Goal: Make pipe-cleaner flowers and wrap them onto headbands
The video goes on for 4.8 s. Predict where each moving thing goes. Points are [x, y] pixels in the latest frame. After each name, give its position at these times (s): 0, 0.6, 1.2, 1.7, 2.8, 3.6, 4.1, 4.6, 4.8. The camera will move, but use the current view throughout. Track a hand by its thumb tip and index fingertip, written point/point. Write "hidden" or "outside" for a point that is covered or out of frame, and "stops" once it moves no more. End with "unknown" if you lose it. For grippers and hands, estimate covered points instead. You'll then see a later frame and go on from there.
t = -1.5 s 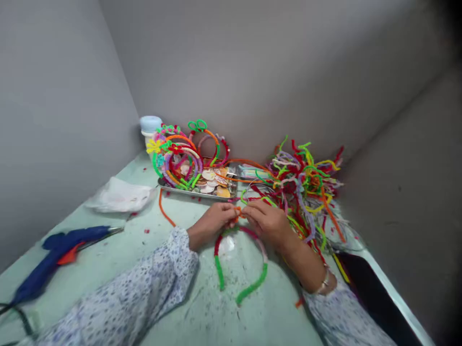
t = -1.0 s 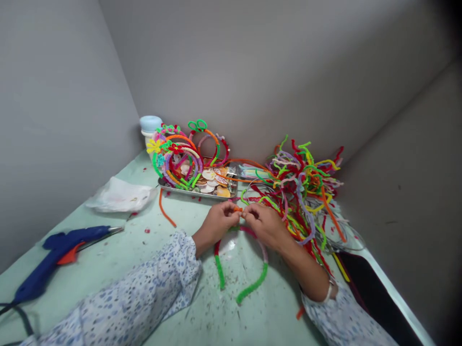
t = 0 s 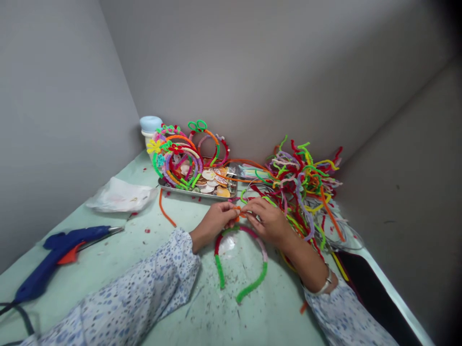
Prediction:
left hand: [241, 212]/[239, 216] [241, 214]/[243, 215] [243, 213]/[241, 215] [241, 210]/[238, 210] [240, 213]/[241, 213] [238, 213]/[238, 205] [241, 211]/[236, 212] stops
right hand: [248, 215]/[240, 213] [247, 212]/[253, 221] [246, 209]/[245, 213] [244, 208]/[243, 212] [246, 208]/[245, 211] [242, 214]/[242, 217] [242, 209]/[242, 209] [237, 216]/[240, 213] [237, 216]/[239, 210]

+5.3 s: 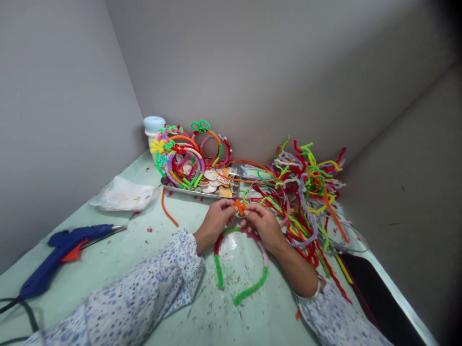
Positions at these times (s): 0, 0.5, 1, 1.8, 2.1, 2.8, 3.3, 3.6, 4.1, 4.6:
left hand: [240, 209]/[238, 209] [242, 210]/[240, 209] [244, 212]/[241, 208] [245, 210]/[238, 206] [245, 211]/[240, 213] [244, 213]/[241, 212] [241, 218]/[242, 213] [245, 213]/[241, 213] [245, 214]/[241, 212] [241, 217]/[242, 220]

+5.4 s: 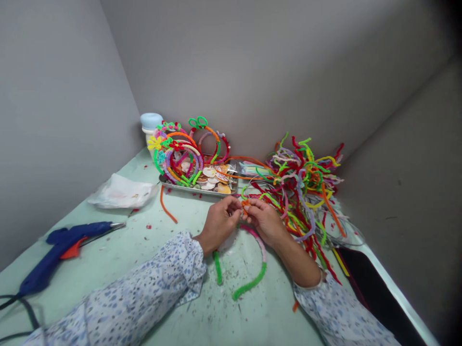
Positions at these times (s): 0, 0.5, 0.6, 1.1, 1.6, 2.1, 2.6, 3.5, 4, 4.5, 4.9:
orange pipe-cleaner flower: [245, 205] [244, 203] [243, 203] [243, 204] [242, 203] [244, 205] [240, 201] [241, 203] [241, 210] [244, 217] [245, 217]
left hand: [242, 211]/[243, 210] [245, 211]/[240, 206] [245, 212]/[240, 206] [246, 209]/[242, 210] [246, 208]/[242, 211] [247, 213]/[245, 215] [243, 207]/[240, 207] [242, 208]/[241, 212] [242, 212]/[238, 215] [245, 220]/[246, 222] [247, 217]/[245, 221]
right hand: [244, 208]/[244, 206] [245, 209]/[245, 198] [245, 209]/[245, 198] [244, 208]/[246, 198] [247, 209]/[247, 197] [249, 207]/[246, 206] [247, 206]/[245, 209] [244, 207]/[244, 198] [244, 213]/[240, 203] [245, 213]/[244, 212] [247, 212]/[245, 211]

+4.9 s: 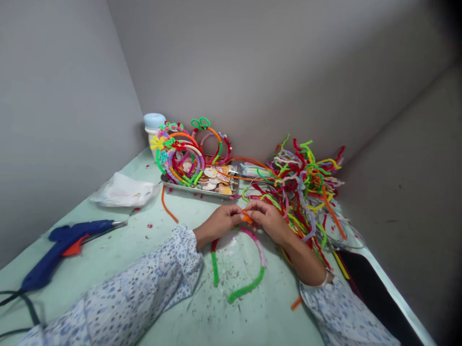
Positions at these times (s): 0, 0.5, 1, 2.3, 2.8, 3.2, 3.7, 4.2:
orange pipe-cleaner flower: [246, 217] [247, 222] [243, 209] [246, 212] [242, 207] stops
left hand: [248, 217]/[246, 221] [248, 222]/[244, 225] [245, 213]/[242, 215] [247, 214]/[245, 215] [242, 211]/[242, 213] [239, 206]/[237, 209] [243, 206]/[241, 207] [241, 208]/[242, 206]
right hand: [248, 212]/[247, 212] [249, 218]/[243, 219] [247, 213]/[245, 199] [250, 207]/[249, 207] [247, 211]/[245, 206] [247, 212]/[246, 203] [246, 211]/[245, 211] [244, 207]/[244, 215]

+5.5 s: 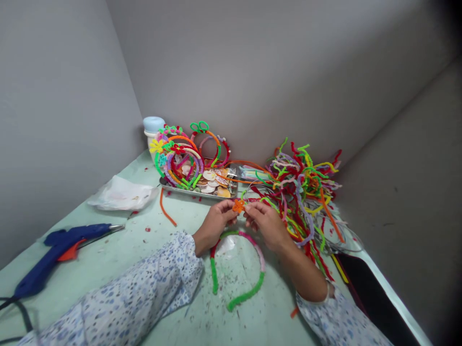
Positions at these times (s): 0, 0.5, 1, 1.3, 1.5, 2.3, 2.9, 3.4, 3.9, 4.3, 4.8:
orange pipe-cleaner flower: [239, 206] [246, 216] [250, 229] [246, 215] [246, 216] [246, 208] [243, 211] [243, 214] [241, 217] [241, 217] [244, 212]
left hand: [242, 211]/[239, 210] [248, 221]/[248, 221] [252, 232]/[251, 233] [248, 219]/[246, 221] [247, 219]/[246, 221] [243, 211]/[239, 206] [243, 213]/[239, 212] [239, 215]/[240, 215] [241, 211]/[240, 218] [242, 210]/[241, 217] [243, 213]/[243, 214]
right hand: [246, 206]/[245, 211] [252, 206]/[248, 206] [250, 220]/[252, 228] [252, 213]/[250, 217] [249, 217]/[249, 220] [249, 210]/[250, 215] [244, 213]/[242, 213] [242, 214]/[244, 218] [241, 217]/[242, 221] [241, 215]/[243, 220] [247, 211]/[246, 214]

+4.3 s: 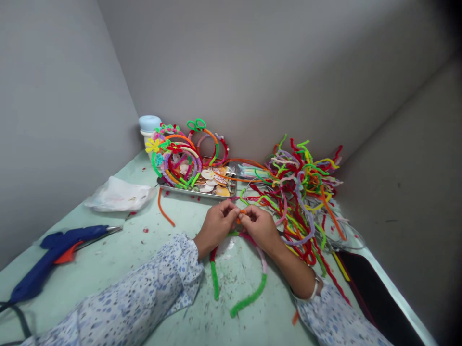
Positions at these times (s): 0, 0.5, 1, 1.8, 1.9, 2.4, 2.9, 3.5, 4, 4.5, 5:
orange pipe-cleaner flower: [240, 216] [243, 211] [243, 211] [241, 205] [241, 206] [240, 207] [242, 213] [240, 214] [240, 218] [241, 220] [241, 211]
left hand: [240, 209]/[240, 216] [242, 212]/[242, 213] [244, 211]/[242, 217] [240, 207]/[239, 207] [241, 207]/[239, 207] [242, 209]/[242, 210] [244, 213]/[243, 213] [242, 212]/[239, 213] [244, 214]/[241, 217] [244, 213]/[241, 217] [239, 215]/[236, 206]
right hand: [240, 215]/[242, 220] [246, 210]/[245, 214] [246, 210]/[246, 213] [248, 207]/[244, 211] [246, 210]/[244, 212] [246, 209]/[244, 212] [246, 212]/[244, 210] [240, 214]/[243, 214] [242, 214]/[244, 215] [242, 215]/[244, 215] [243, 213]/[243, 207]

